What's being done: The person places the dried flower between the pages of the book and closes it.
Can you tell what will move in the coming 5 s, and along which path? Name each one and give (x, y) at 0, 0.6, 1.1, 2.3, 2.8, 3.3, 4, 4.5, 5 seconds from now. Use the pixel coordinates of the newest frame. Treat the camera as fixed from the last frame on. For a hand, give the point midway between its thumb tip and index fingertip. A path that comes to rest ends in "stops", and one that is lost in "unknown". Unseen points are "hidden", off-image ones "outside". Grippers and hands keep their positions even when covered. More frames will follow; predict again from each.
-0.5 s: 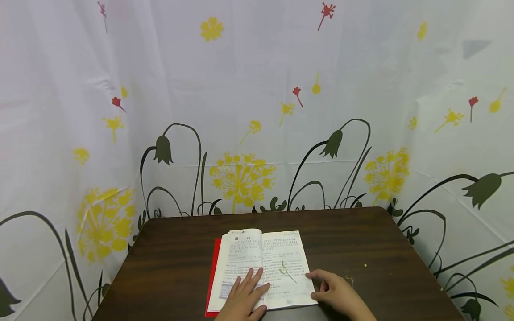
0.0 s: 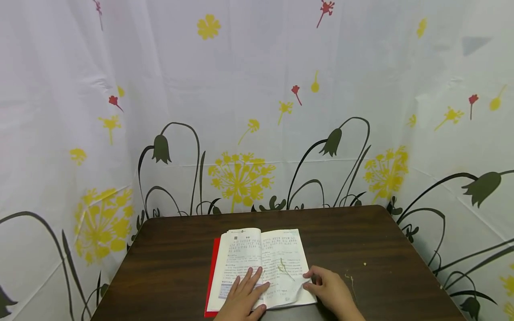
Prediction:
thin dried flower stem: (351, 283) (351, 283) (351, 283) (351, 283) (351, 283) (351, 283) (344, 287) (337, 277) (275, 268)
green dried flower sprig: (284, 268) (274, 260) hidden hidden hidden hidden hidden hidden hidden
left hand: (261, 292) (254, 284) (243, 270) (262, 292) (263, 297) (263, 298) (263, 298) (257, 288) (217, 271)
right hand: (292, 280) (285, 265) unknown

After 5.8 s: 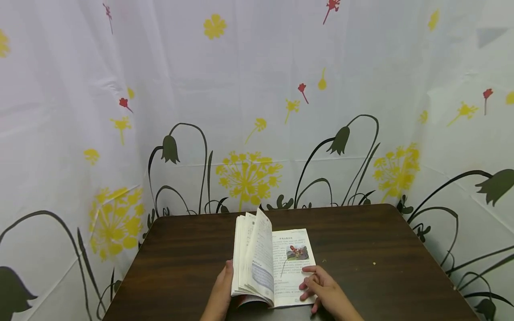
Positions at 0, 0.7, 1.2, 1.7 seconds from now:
red-covered book: (273, 264) (272, 263) (294, 267) (296, 266)
left hand: (225, 256) (224, 251) (271, 295) unknown
right hand: (291, 273) (293, 267) (307, 261) unknown

